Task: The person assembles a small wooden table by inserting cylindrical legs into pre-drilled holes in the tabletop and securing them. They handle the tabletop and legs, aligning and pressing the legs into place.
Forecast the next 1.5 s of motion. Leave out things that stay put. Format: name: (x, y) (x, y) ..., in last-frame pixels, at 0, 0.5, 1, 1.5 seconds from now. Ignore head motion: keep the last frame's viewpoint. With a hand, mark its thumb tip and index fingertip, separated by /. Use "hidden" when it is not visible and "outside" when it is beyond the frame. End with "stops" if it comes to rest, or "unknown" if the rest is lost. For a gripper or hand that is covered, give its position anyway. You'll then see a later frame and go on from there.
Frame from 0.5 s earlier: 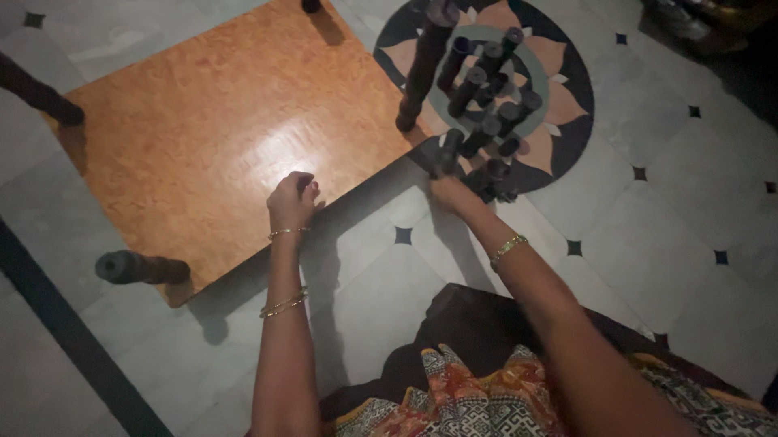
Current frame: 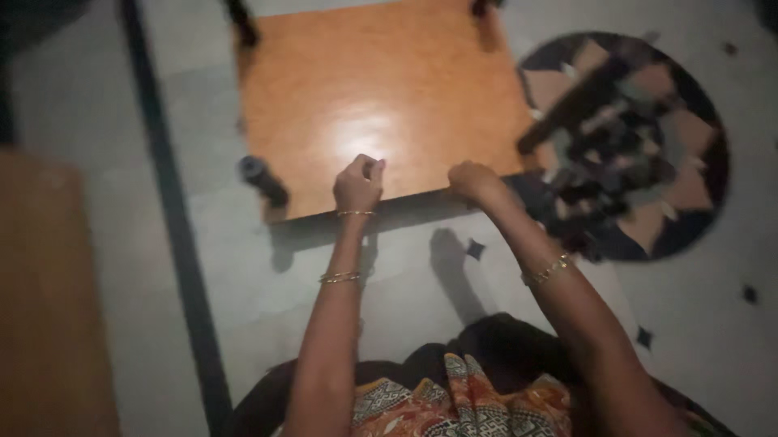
black cylindrical table leg: (264, 182) (252, 184) (249, 192) (248, 191)
left hand: (379, 163)/(373, 168) (271, 189)/(238, 196) (266, 184)/(244, 180) (266, 183)/(245, 182)
right hand: (446, 194)/(460, 187) (250, 178)/(258, 149) (239, 189)/(242, 168) (247, 195)/(232, 148)

